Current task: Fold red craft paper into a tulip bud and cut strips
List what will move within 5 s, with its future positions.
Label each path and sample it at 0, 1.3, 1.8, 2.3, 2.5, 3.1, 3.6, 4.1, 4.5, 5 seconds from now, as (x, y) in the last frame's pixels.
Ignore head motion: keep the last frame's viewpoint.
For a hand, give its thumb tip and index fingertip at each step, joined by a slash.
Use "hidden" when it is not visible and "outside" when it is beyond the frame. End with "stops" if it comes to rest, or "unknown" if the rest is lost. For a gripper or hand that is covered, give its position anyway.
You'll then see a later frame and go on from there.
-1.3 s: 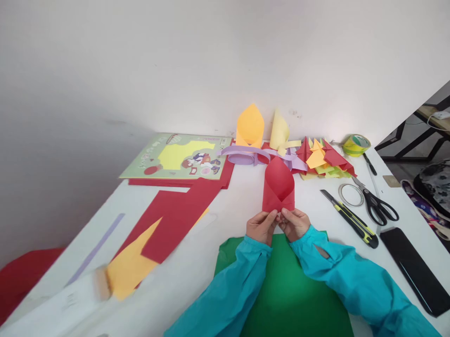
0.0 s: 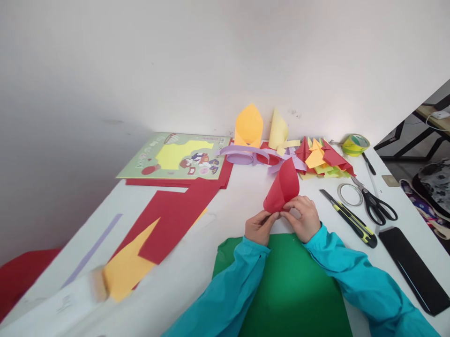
red paper tulip bud: (283, 186) (283, 187) (286, 188) (286, 188) (280, 186) (276, 185) (274, 186) (271, 184) (274, 185) (277, 186)
left hand: (279, 214)/(279, 213) (279, 213)/(278, 212) (280, 215)/(280, 213) (282, 216)/(279, 213) (275, 212)/(273, 211) (277, 211)/(272, 216) (278, 212)/(274, 212) (278, 211)/(274, 213) (277, 211)/(274, 211) (267, 205)/(273, 206)
right hand: (281, 209)/(283, 210) (283, 210)/(283, 211) (284, 211)/(283, 215) (283, 212)/(278, 216) (284, 208)/(285, 211) (285, 207)/(286, 219) (284, 207)/(284, 223) (284, 203)/(284, 220) (288, 199)/(287, 218) (289, 197)/(289, 217)

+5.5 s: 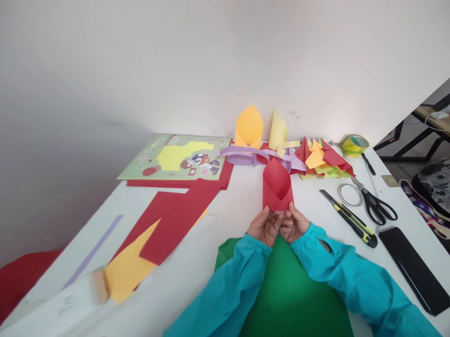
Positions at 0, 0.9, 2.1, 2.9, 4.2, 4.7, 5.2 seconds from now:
left hand: (271, 205)/(272, 206) (271, 206)/(268, 211) (275, 211)/(278, 217) (272, 209)/(271, 215) (267, 208)/(270, 213) (282, 216)/(279, 216) (276, 212)/(272, 220)
right hand: (289, 197)/(288, 215) (283, 203)/(283, 212) (282, 209)/(276, 216) (286, 205)/(283, 215) (281, 211)/(280, 215) (284, 209)/(283, 220) (289, 199)/(286, 220)

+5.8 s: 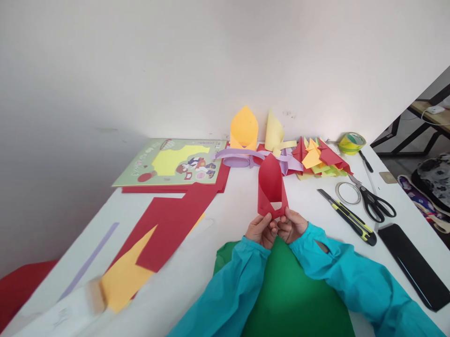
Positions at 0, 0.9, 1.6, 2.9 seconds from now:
red paper tulip bud: (271, 187) (276, 187) (263, 205) (262, 210)
left hand: (272, 214)/(273, 215) (272, 213)/(264, 213) (269, 213)/(268, 223) (277, 220)/(273, 222)
right hand: (285, 208)/(281, 220) (288, 206)/(289, 219) (283, 228)/(283, 244) (286, 229)/(288, 248)

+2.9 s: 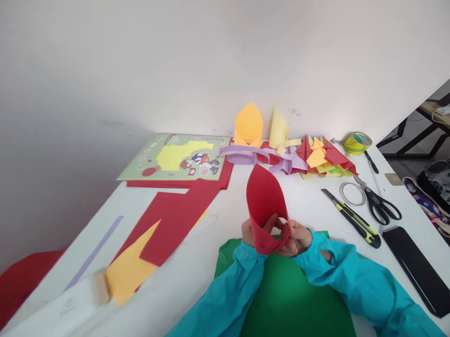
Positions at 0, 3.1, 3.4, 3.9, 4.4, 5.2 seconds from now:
red paper tulip bud: (266, 208) (268, 211) (279, 200) (273, 194) (275, 192) (278, 196)
right hand: (290, 228)/(291, 247) (294, 234)/(292, 253) (298, 229)/(295, 245) (291, 225)/(284, 236) (290, 223)/(280, 229) (278, 212)/(281, 222)

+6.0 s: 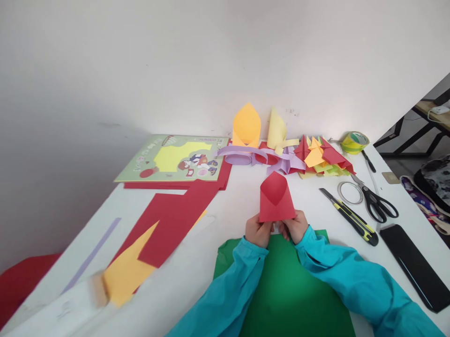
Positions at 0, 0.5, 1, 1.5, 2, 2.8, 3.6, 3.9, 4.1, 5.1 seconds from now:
left hand: (271, 214)/(272, 226) (267, 213)/(269, 223) (264, 214)/(264, 227) (265, 213)/(264, 227) (263, 211)/(260, 222) (261, 215)/(263, 212) (262, 219)/(272, 210) (263, 219)/(273, 210) (265, 220)/(275, 212) (271, 224)/(282, 218)
right hand: (278, 214)/(279, 224) (279, 209)/(283, 227) (283, 209)/(285, 222) (283, 212)/(284, 225) (285, 212)/(291, 224) (288, 213)/(290, 208) (294, 213)/(286, 202) (289, 215)/(283, 203) (285, 219)/(282, 203) (282, 219)/(288, 199)

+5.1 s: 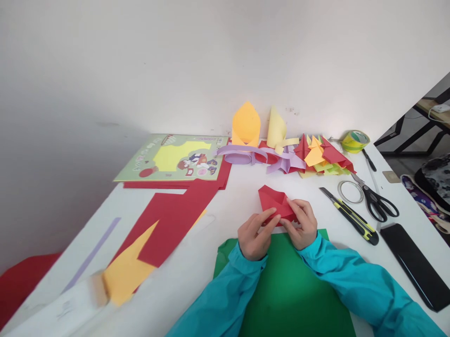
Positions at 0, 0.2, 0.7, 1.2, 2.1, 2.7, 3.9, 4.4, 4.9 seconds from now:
red paper tulip bud: (276, 204) (274, 202) (276, 201) (279, 197) (273, 188) (288, 196) (271, 182) (274, 185) (277, 184)
left hand: (270, 224)/(282, 218) (267, 223)/(279, 217) (267, 223)/(276, 218) (267, 223)/(267, 222) (274, 213)/(272, 221) (284, 219)/(282, 220) (269, 206)/(268, 205) (275, 211)/(272, 217) (270, 208)/(271, 211)
right hand: (282, 218)/(287, 198) (286, 219)/(292, 198) (288, 216)/(288, 201) (294, 210)/(293, 196) (286, 221)/(289, 200) (289, 211)/(285, 216) (287, 213)/(294, 207) (284, 207)/(282, 222) (280, 206)/(277, 218)

